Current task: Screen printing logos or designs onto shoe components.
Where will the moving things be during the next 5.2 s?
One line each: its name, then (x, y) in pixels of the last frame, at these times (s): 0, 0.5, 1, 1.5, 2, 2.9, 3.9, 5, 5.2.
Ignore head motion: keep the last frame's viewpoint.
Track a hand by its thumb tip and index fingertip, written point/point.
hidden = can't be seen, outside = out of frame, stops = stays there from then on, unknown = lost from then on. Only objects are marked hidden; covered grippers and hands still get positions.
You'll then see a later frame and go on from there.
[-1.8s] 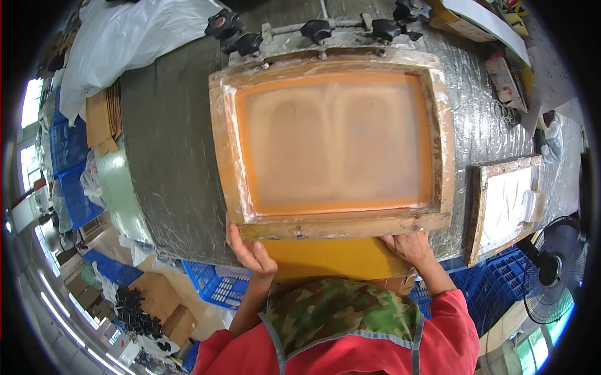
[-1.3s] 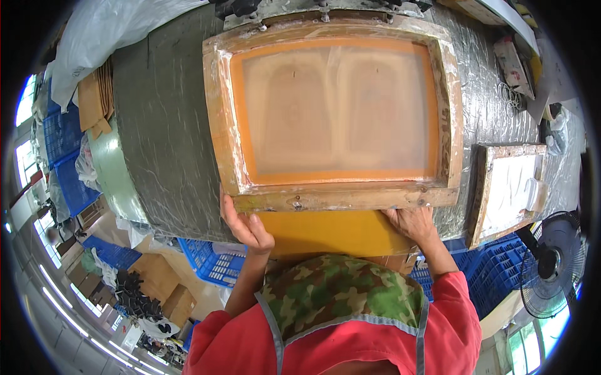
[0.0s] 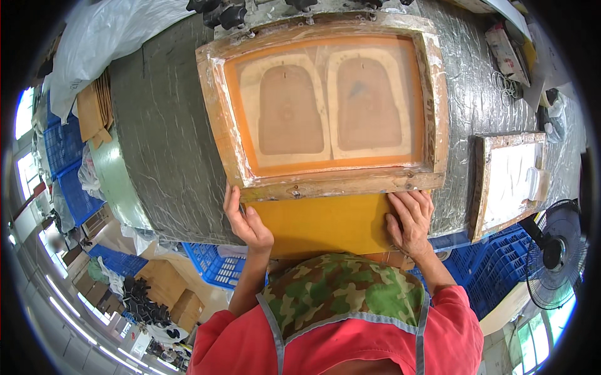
left hand: (248, 209)/(232, 187) (246, 216)/(227, 196) (248, 219)/(227, 199) (247, 219)/(227, 199) (245, 213)/(234, 189) (244, 210)/(231, 187) (244, 220)/(227, 197) (247, 208)/(232, 188) (245, 207)/(227, 188)
right hand: (392, 216)/(392, 195) (365, 224)/(379, 192) (365, 211)/(374, 188) (364, 211)/(377, 184) (381, 224)/(385, 199) (382, 219)/(383, 196) (356, 214)/(371, 186) (371, 225)/(370, 201) (370, 224)/(369, 200)

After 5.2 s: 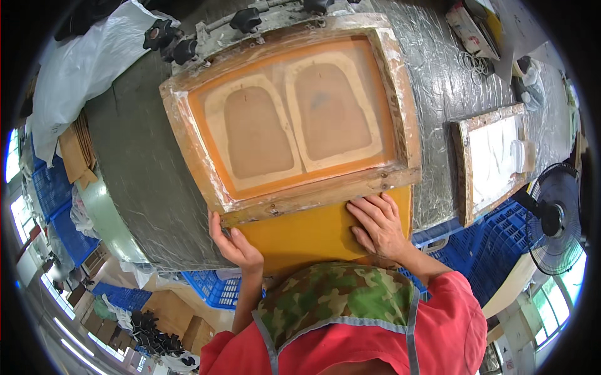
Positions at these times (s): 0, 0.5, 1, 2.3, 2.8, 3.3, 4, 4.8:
right hand: (356, 229)/(350, 206) (358, 228)/(352, 204) (345, 224)/(353, 191) (362, 224)/(358, 203) (358, 224)/(354, 203) unknown

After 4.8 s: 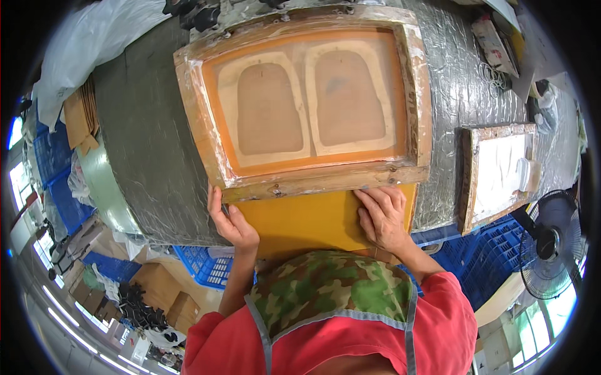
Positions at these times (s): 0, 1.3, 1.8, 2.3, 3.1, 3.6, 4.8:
left hand: (229, 207)/(213, 189) (230, 212)/(216, 194) (230, 217)/(212, 198) (232, 221)/(209, 202) (233, 221)/(209, 201) (230, 215)/(213, 195) (229, 210)/(215, 191)
right hand: (362, 211)/(359, 190) (360, 214)/(357, 195) (354, 224)/(355, 198) (341, 216)/(349, 189) (339, 211)/(352, 186) (364, 226)/(361, 202) (364, 220)/(359, 199)

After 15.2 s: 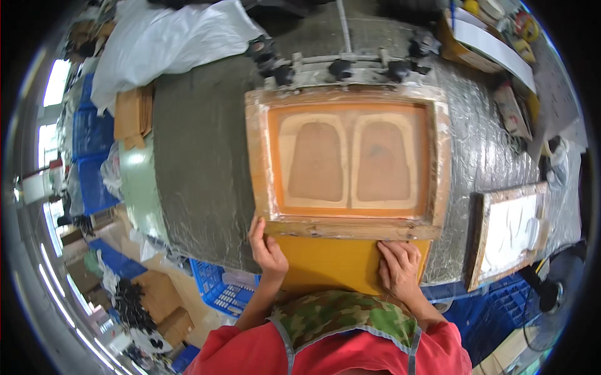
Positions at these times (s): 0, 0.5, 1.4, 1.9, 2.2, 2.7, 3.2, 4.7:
left hand: (268, 239)/(260, 219) (268, 241)/(261, 223) (263, 242)/(254, 224) (263, 241)/(253, 222) (262, 241)/(252, 222) (263, 246)/(249, 227) stops
right hand: (383, 264)/(382, 245) (383, 264)/(382, 245) (379, 267)/(379, 247) (379, 265)/(378, 245) (380, 264)/(379, 245) (372, 266)/(375, 250) (357, 265)/(368, 243) (352, 262)/(367, 239)

